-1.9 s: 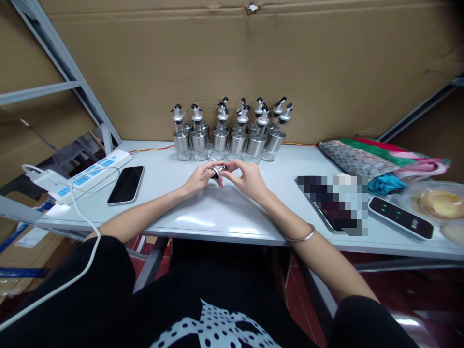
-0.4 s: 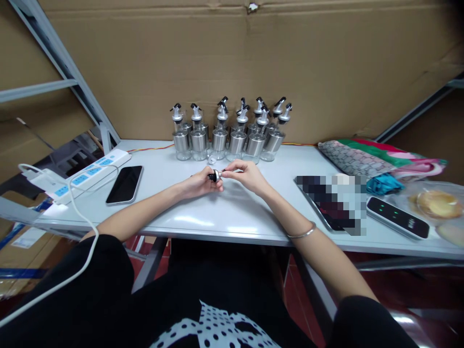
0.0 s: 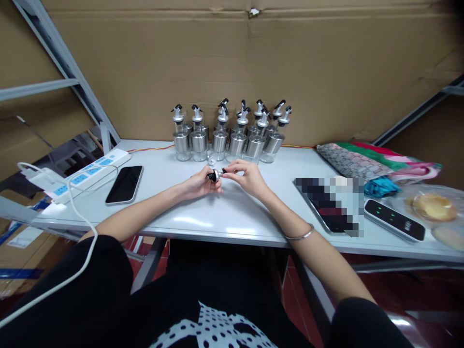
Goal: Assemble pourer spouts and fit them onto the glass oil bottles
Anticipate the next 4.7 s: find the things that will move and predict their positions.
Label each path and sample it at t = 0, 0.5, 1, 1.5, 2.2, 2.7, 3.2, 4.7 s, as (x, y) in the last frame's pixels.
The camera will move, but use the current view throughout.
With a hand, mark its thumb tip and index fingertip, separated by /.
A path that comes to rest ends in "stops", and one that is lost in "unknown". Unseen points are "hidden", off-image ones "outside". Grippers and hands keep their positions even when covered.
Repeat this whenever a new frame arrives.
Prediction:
left hand: (218, 170)/(217, 180) (219, 182)/(221, 160) (217, 183)/(222, 162) (216, 183)/(220, 156) (215, 184)/(223, 164) (214, 183)/(224, 163) (212, 182)/(224, 162) (211, 183)/(226, 165)
right hand: (221, 175)/(222, 174) (227, 168)/(224, 166) (225, 175)/(224, 170) (226, 171)/(222, 163) (224, 176)/(221, 170) (225, 175)/(219, 170) (224, 175)/(218, 170) (225, 181)/(221, 178)

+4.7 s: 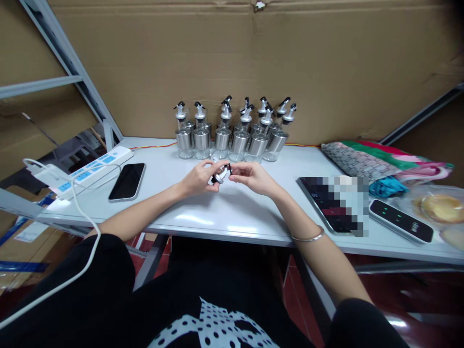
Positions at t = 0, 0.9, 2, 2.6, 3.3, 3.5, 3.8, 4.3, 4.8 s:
assembled silver pourer spout with black lever: (222, 174) (223, 176) (224, 172) (223, 171) (234, 182) (231, 186) (229, 178) (225, 153) (226, 158)
left hand: (213, 181)/(228, 163) (214, 184)/(229, 164) (222, 182)/(230, 158) (217, 181)/(230, 162) (226, 181)/(226, 181) (225, 184)/(224, 184) (222, 179)/(224, 179) (224, 161)/(219, 158) (228, 166)/(221, 164)
right hand: (228, 179)/(223, 175) (232, 177)/(235, 181) (229, 171)/(220, 170) (229, 167)/(221, 169) (226, 171)/(229, 188) (221, 179)/(225, 191) (222, 185)/(227, 180) (223, 156)/(222, 149) (228, 159)/(224, 158)

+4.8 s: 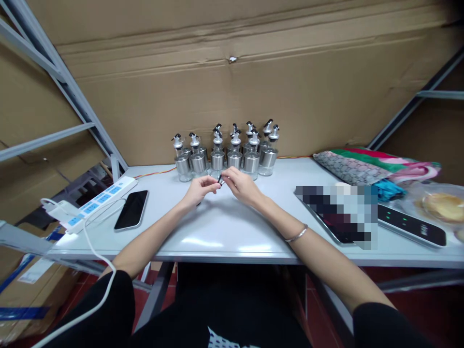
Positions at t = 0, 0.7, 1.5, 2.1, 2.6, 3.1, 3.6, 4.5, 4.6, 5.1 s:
assembled silver pourer spout with black lever: (222, 180) (227, 184) (229, 192) (234, 186) (233, 181) (246, 168) (248, 175) (235, 170) (234, 172) (232, 175)
glass oil bottle with steel sleeve: (188, 158) (188, 158) (188, 158) (188, 158) (188, 157) (168, 147) (226, 200) (231, 204) stops
left hand: (223, 187)/(218, 185) (223, 188)/(218, 190) (224, 184)/(222, 200) (185, 149)/(182, 143) (188, 140)/(182, 141) (158, 121)/(156, 120) (239, 182)/(237, 176) (241, 187)/(239, 176) (240, 186)/(239, 177) (238, 186)/(240, 181)
right hand: (224, 180)/(220, 179) (216, 193)/(223, 171) (216, 197)/(225, 183) (222, 188)/(232, 183) (226, 184)/(229, 179) (236, 166)/(240, 171) (244, 161)/(246, 172) (237, 150)/(235, 163) (232, 152)/(232, 166) (232, 157)/(232, 171)

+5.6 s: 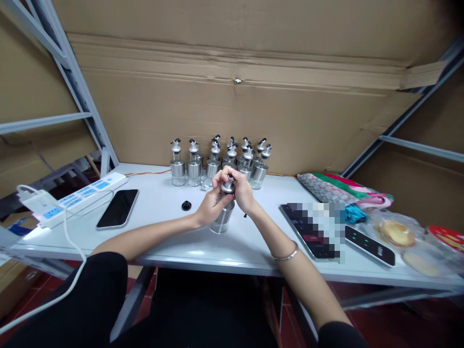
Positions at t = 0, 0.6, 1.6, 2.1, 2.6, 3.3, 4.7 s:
assembled silver pourer spout with black lever: (228, 185) (184, 134) (179, 139) (185, 139) stops
glass oil bottle with steel sleeve: (222, 214) (180, 166) (183, 164) (188, 161) stops
left hand: (232, 194)/(233, 186) (190, 143)/(186, 143) (185, 163)/(176, 152) (191, 175)/(173, 153) (191, 175)/(174, 155) (189, 171)/(173, 155) (205, 195)/(206, 187)
right hand: (230, 168)/(226, 182) (255, 160)/(247, 165) (262, 161)/(250, 168) (254, 161)/(247, 169) (240, 167)/(237, 171) (243, 173)/(242, 174) (254, 174)/(252, 172)

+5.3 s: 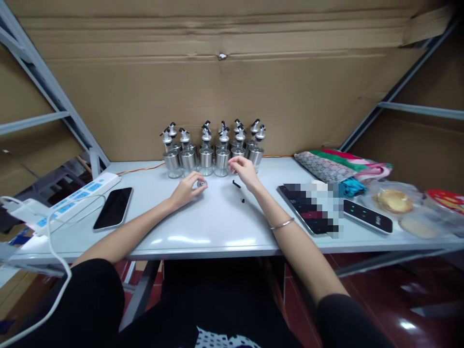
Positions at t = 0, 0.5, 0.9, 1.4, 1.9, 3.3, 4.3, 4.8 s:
silver pourer spout body: (202, 184) (210, 185) (212, 185) stops
small black spout tip: (243, 200) (243, 200) (243, 200) (243, 200) (243, 200) (225, 175) (219, 179) (219, 180)
left hand: (206, 187)/(205, 184) (208, 191)/(209, 191) (211, 197)/(210, 195) (213, 198)/(212, 185) (214, 200)/(214, 186) stops
right hand: (232, 165)/(230, 163) (213, 184)/(211, 184) (212, 183)/(210, 183) (216, 182)/(215, 180) (216, 181)/(216, 179) (225, 177)/(224, 176) (220, 178)/(220, 178) (219, 180)/(214, 179)

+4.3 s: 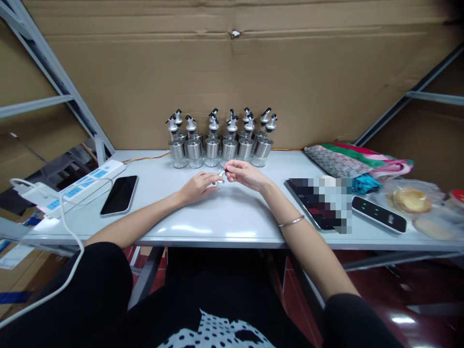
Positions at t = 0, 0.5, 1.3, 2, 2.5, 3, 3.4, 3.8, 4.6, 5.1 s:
silver pourer spout body: (221, 177) (220, 176) (232, 171) (218, 187) (225, 177) (223, 173) (225, 176) (228, 173) (225, 166) (222, 170)
round black spout stopper: hidden hidden hidden (206, 182) (214, 174) (212, 171) (215, 175) stops
left hand: (218, 189)/(222, 180) (217, 188)/(223, 179) (213, 197)/(211, 177) (214, 187)/(211, 180) (211, 177)/(212, 174) (210, 173)/(208, 176) (210, 174)/(210, 173) (212, 181)/(217, 176) stops
right hand: (226, 169)/(226, 170) (226, 171)/(220, 170) (227, 158)/(226, 166) (208, 176)/(205, 180) (220, 165)/(216, 172) (222, 164)/(218, 171) (220, 166)/(216, 173) (223, 162)/(221, 167) (227, 157)/(227, 161) (225, 160)/(223, 165)

